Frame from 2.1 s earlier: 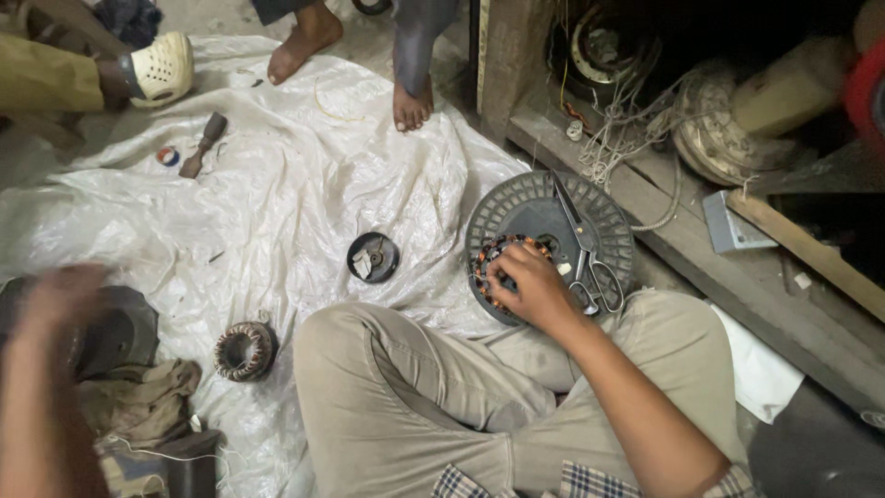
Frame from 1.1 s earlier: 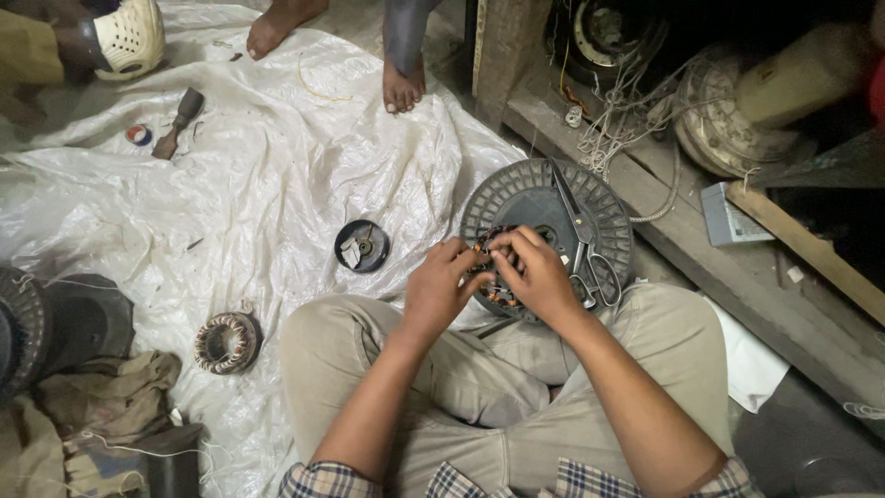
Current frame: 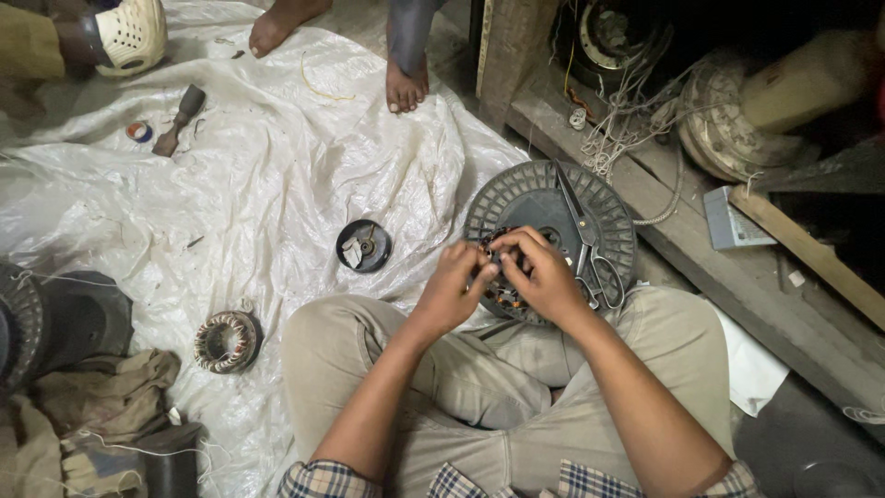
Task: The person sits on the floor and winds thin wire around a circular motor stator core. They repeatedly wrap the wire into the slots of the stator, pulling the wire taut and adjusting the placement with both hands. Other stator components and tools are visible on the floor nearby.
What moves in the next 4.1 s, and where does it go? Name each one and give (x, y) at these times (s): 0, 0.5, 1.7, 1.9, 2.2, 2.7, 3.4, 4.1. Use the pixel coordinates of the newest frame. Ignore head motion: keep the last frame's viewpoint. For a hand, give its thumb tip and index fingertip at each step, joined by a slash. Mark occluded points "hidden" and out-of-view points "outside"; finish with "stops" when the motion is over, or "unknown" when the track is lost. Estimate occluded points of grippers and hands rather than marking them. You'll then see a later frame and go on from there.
thin white winding thread: (489, 260) (476, 260) (474, 274) (470, 273) (461, 247) (482, 247) (485, 254) (486, 263)
left hand: (495, 270)/(483, 269) (402, 226)/(447, 257) (220, 257)/(223, 255) (293, 274)/(279, 279) (440, 251)/(443, 245) (472, 261)/(472, 255) (481, 259)/(476, 257) (487, 273)/(482, 268)
right hand: (502, 259)/(496, 247) (509, 282)/(511, 285) (522, 254)/(523, 247) (489, 279)/(494, 272) (493, 281)/(493, 275) (500, 260)/(501, 251) (497, 269)/(500, 255) (499, 272)/(503, 264)

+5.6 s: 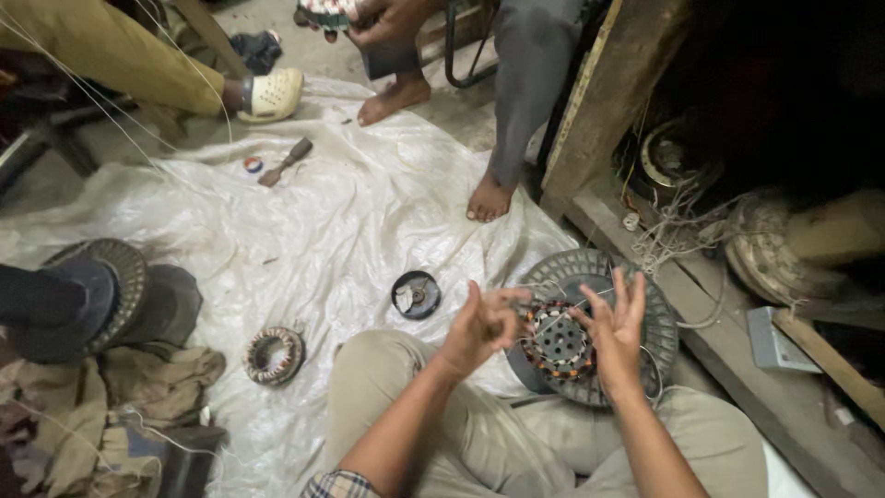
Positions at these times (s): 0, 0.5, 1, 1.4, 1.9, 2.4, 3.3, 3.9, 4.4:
thin white winding thread: (550, 297) (573, 286) (627, 296) (578, 309) (523, 339) (511, 334) (542, 318) (559, 322) (561, 320)
left hand: (470, 282)/(525, 308) (414, 253)/(452, 249) (356, 251)/(383, 239) (312, 269)/(318, 266) (194, 281)/(196, 299) (459, 321)/(469, 317) (526, 322)/(535, 314) (533, 337)/(537, 340) (535, 336)/(541, 330)
right hand: (605, 304)/(639, 274) (606, 308)/(695, 288) (742, 325)/(801, 312) (743, 320)/(770, 308) (578, 328)/(581, 307) (548, 336)/(546, 312) (555, 325)/(552, 309) (562, 326)/(559, 309) (563, 323)/(560, 306)

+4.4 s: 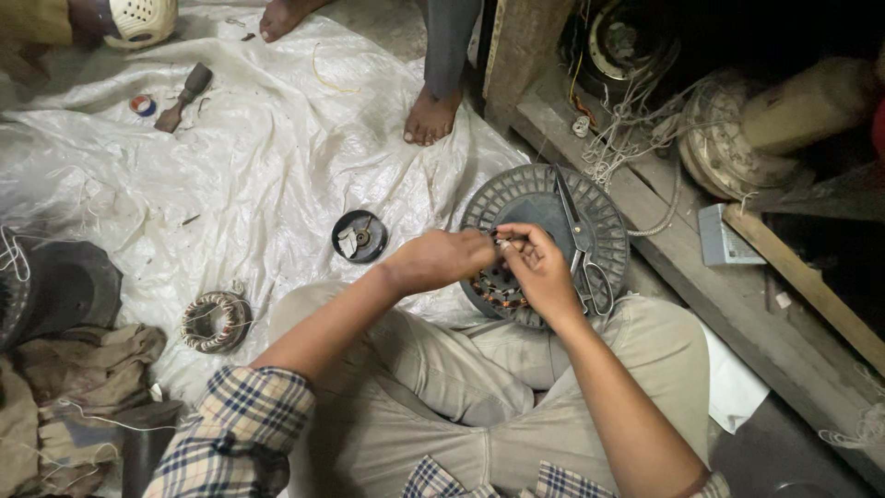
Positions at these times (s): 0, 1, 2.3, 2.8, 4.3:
thin white winding thread: (502, 245) (491, 248) (527, 262) (453, 248) (497, 247)
left hand: (476, 266)/(481, 259) (486, 262)/(487, 231) (313, 188)/(338, 211) (223, 191)/(243, 164) (482, 264)/(479, 252)
right hand: (504, 248)/(500, 230) (496, 257)/(499, 238) (698, 201)/(643, 214) (714, 210)/(759, 197) (506, 242)/(510, 238)

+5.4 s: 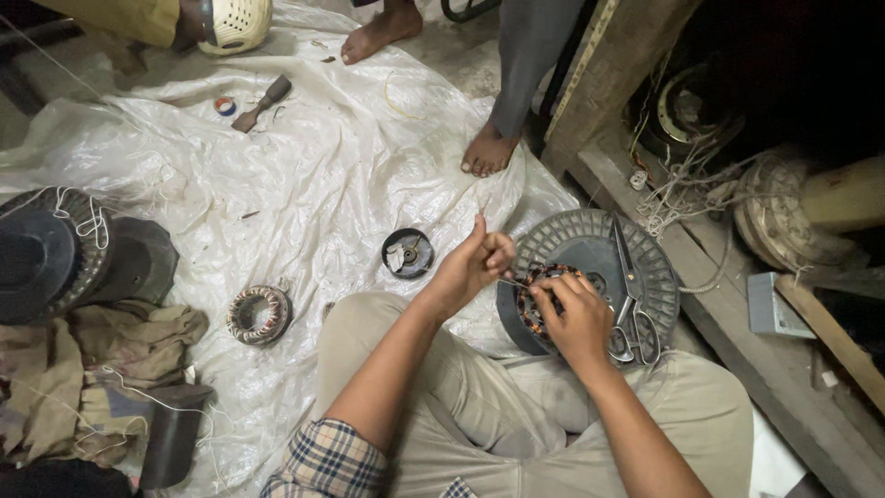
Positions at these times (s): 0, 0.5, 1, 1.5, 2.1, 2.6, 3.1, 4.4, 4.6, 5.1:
thin white winding thread: (514, 281) (512, 273) (597, 251) (659, 261) (487, 279) (501, 284) (509, 274) (520, 284) stops
left hand: (477, 214)/(509, 255) (434, 195)/(472, 215) (405, 192)/(438, 217) (334, 189)/(352, 170) (215, 258)/(230, 264) (366, 235)/(334, 225) (507, 267)/(506, 249) (514, 287)/(520, 277) (516, 285)/(520, 276) (522, 289)/(518, 278)
right hand: (533, 287)/(538, 287) (554, 279)/(563, 283) (710, 266)/(730, 251) (801, 316)/(870, 319) (567, 276)/(570, 271) (519, 293)/(527, 290) stops

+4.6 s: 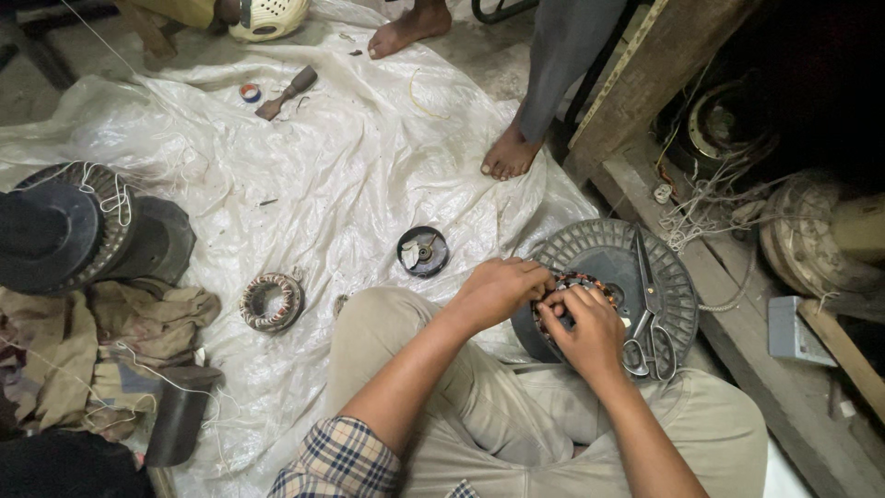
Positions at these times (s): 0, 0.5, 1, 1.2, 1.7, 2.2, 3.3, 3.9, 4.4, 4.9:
thin white winding thread: (545, 295) (551, 293) (548, 283) (551, 286) (552, 291) (574, 290) (557, 286) (393, 211) (346, 271) (521, 294)
left hand: (541, 295)/(546, 286) (546, 299)/(544, 288) (539, 284)/(541, 273) (538, 288)/(537, 276) (542, 292)/(541, 282) (551, 299)/(550, 292) (549, 281)/(538, 295) (171, 117)/(224, 166) (164, 216)/(147, 195) (503, 297)/(509, 284)
right hand: (541, 307)/(552, 304) (544, 309)/(553, 304) (546, 310)/(553, 303) (558, 301)/(564, 297) (558, 306)/(564, 297) (588, 287)/(591, 288) (565, 287)/(571, 286) (563, 290)/(569, 288) (552, 304)/(556, 300) (569, 286)/(574, 284)

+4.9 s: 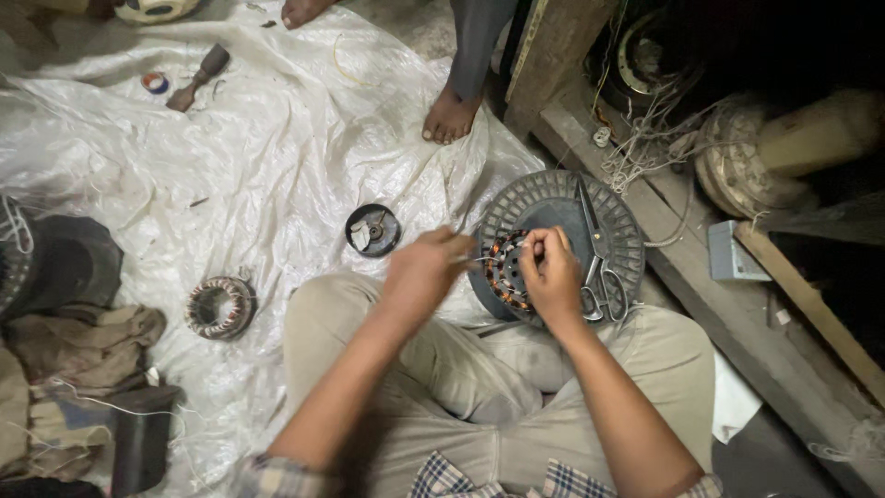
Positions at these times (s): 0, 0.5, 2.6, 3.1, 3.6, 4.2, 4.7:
thin white winding thread: (477, 259) (507, 245) hidden (417, 258) (514, 247) (347, 243) (314, 244)
left hand: (459, 266)/(463, 251) (501, 247)/(496, 241) unknown
right hand: (524, 243)/(529, 241) (525, 241)/(528, 238) (508, 262)/(514, 254) (523, 245)/(528, 243) (524, 241)/(527, 237) (517, 251)/(521, 247) (512, 263)/(518, 257)

